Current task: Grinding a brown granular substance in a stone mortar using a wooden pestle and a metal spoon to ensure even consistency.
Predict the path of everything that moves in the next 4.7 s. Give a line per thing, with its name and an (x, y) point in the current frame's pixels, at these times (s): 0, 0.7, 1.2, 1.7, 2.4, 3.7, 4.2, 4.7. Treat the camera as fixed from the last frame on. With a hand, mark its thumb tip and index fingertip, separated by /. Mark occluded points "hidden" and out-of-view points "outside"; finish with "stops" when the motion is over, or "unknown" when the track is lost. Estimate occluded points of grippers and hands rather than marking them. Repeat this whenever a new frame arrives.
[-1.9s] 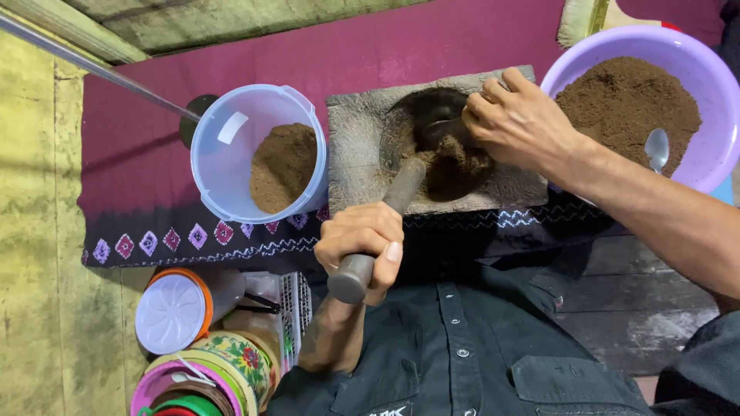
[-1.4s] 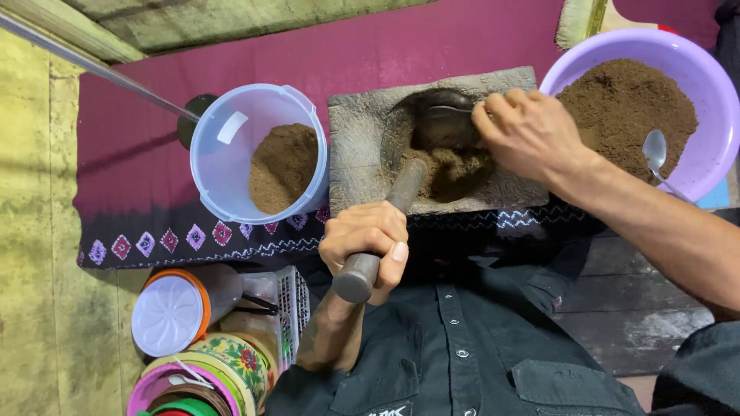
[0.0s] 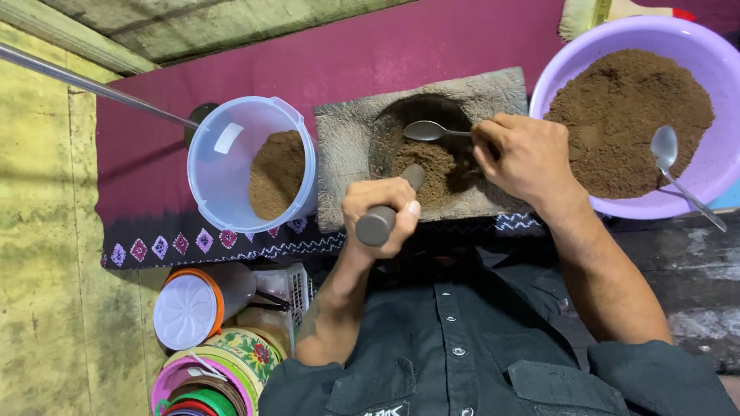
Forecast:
grey-brown wooden pestle: (397, 198) (383, 203) (384, 227) (360, 248) (358, 247) (347, 228) (347, 230) (346, 224)
metal spoon: (462, 134) (460, 131) (460, 130) (458, 130) (466, 131) (465, 119) (449, 153) (449, 159)
left hand: (417, 202)/(401, 227) (403, 203)/(387, 228) (405, 240)/(395, 263) (390, 267)/(376, 295) (394, 271)/(379, 287) (368, 241)/(358, 273) (366, 239)/(360, 268) (364, 227)/(356, 256)
right hand: (479, 145)/(494, 146) (478, 138)/(489, 141) (477, 139)/(485, 144) (476, 140)/(484, 142) (489, 134)/(487, 132) (490, 131)/(496, 118) (476, 145)/(481, 144) (468, 156)/(486, 160)

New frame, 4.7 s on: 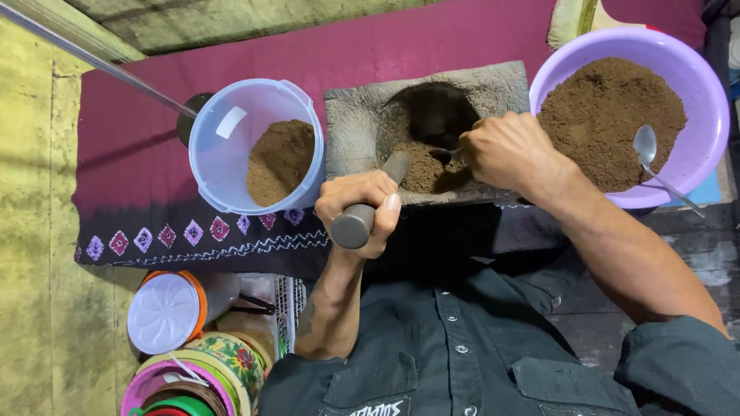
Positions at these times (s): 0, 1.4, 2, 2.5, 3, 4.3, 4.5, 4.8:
grey-brown wooden pestle: (378, 188) (385, 209) (400, 181) (418, 174) (408, 175) (385, 192) (392, 197) (405, 156)
metal spoon: (458, 151) (477, 127) (465, 122) (465, 133) (473, 125) stops
left hand: (398, 190)/(385, 222) (404, 232)/(386, 270) (419, 182)/(402, 212) (437, 172)/(423, 203) (427, 175)/(417, 204) (404, 205)/(390, 244) (416, 214)/(397, 250) (421, 148)/(404, 176)
right hand: (477, 148)/(493, 154) (493, 133)/(503, 138) (479, 124)/(483, 132) (477, 141)/(481, 144) (487, 134)/(489, 134) (491, 143)/(502, 144) (493, 143)/(500, 147) (490, 138)/(487, 133)

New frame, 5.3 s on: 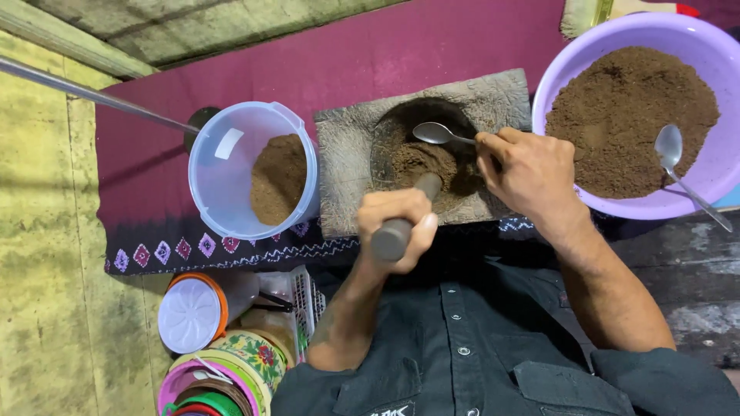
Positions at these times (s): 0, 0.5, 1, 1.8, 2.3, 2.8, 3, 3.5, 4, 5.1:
grey-brown wooden pestle: (413, 208) (375, 230) (401, 203) (370, 230) (364, 234) (366, 230) (362, 242) (397, 200) (414, 217) (372, 206)
metal spoon: (468, 141) (469, 139) (471, 138) (450, 142) (453, 165) (447, 153) (477, 135) stops
left hand: (437, 214)/(421, 240) (402, 240)/(382, 276) (421, 200)/(408, 234) (384, 240)/(378, 268) (376, 243)/(373, 271) (379, 240)/(374, 268) (380, 261)/(369, 291) (413, 199)/(400, 223) (445, 227)/(429, 253) (402, 206)/(388, 231)
right hand: (487, 151)/(482, 147) (486, 148)/(483, 145) (486, 147)/(485, 144) (470, 140)/(457, 136) (468, 166)/(489, 163) (466, 147)/(475, 147) (502, 137)/(513, 134) (494, 152)/(505, 153) (492, 155)/(502, 151) (494, 152)/(496, 149)

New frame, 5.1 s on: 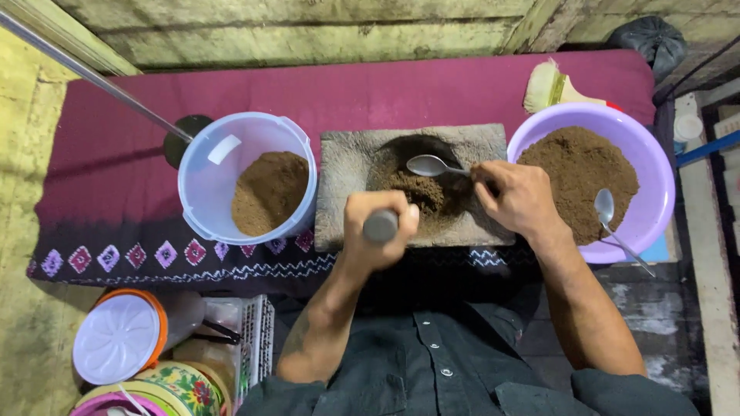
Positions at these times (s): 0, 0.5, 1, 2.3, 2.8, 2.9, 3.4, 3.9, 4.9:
grey-brown wooden pestle: (387, 210) (383, 229) (382, 225) (386, 225) (387, 224) (388, 224) (396, 232) (418, 227) (402, 221)
metal spoon: (462, 172) (461, 170) (450, 175) (436, 170) (444, 184) (448, 182) (469, 177) (467, 163) (467, 158)
left hand: (416, 213)/(399, 235) (414, 227)/(395, 249) (402, 229)/(387, 259) (405, 232)/(390, 260) (406, 231)/(388, 258) (404, 231)/(390, 258) (418, 252)/(399, 278) (445, 241)/(421, 270) (414, 222)/(401, 248)
right hand: (480, 186)/(481, 183) (481, 182)/(476, 178) (468, 181)/(463, 176) (475, 162)/(464, 166) (453, 186)/(459, 181) (456, 186)/(461, 181) (494, 182)/(488, 177) (490, 177)/(491, 178) (481, 163)/(485, 160)

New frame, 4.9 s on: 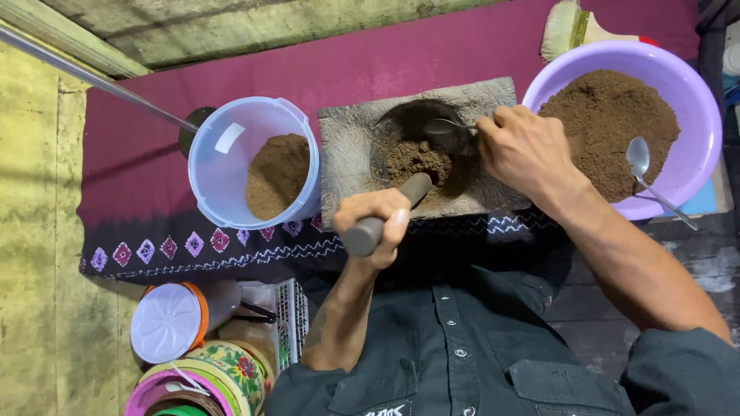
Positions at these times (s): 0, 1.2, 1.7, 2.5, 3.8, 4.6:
grey-brown wooden pestle: (394, 207) (374, 222) (357, 223) (347, 230) (378, 213) (370, 218)
metal spoon: (473, 131) (447, 149) (455, 176) (482, 142) (471, 126) (462, 158)
left hand: (406, 207)/(396, 234) (379, 238)/(370, 265) (349, 239)/(347, 262) (342, 254)/(340, 281) (399, 218)/(390, 246) (385, 226)/(377, 256)
right hand: (487, 135)/(492, 130) (460, 150)/(463, 148) (466, 173)/(475, 177) (500, 152)/(510, 155) (499, 136)/(492, 129) (479, 157)/(475, 151)

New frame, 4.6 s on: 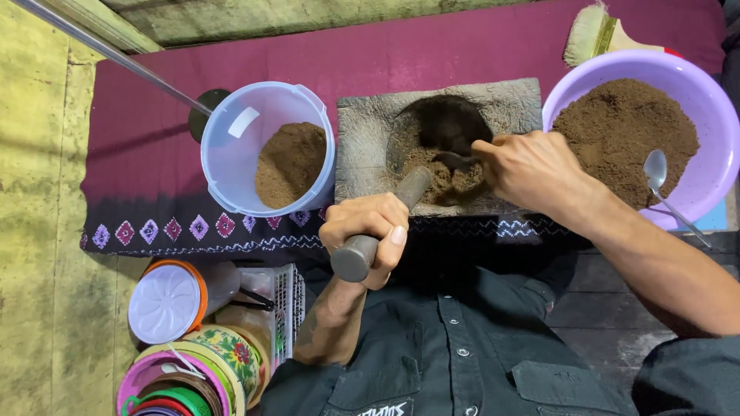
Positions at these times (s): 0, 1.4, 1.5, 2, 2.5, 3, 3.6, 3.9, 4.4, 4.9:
grey-brown wooden pestle: (390, 213) (436, 204) (437, 202) (403, 207) (402, 210) (394, 211) (402, 203) (405, 198) (421, 196) (411, 195)
metal spoon: (476, 158) (499, 144) (497, 140) (467, 138) (475, 158) (473, 183) (493, 156) (490, 153) (492, 149) (494, 146)
left hand: (405, 221)/(393, 252) (457, 220)/(448, 233) (464, 212)/(449, 237) (421, 221)/(409, 248) (416, 227)/(404, 254) (398, 239)/(387, 251) (418, 222)/(409, 235) (422, 201)/(411, 226) (433, 198)/(420, 223) (431, 204)/(418, 228)
right hand: (495, 159)/(490, 152) (518, 150)/(524, 139) (518, 145)/(516, 144) (503, 135)/(487, 123) (493, 157)/(489, 155) (500, 177)/(485, 167) (521, 157)/(523, 153) (514, 161)/(515, 156) stops

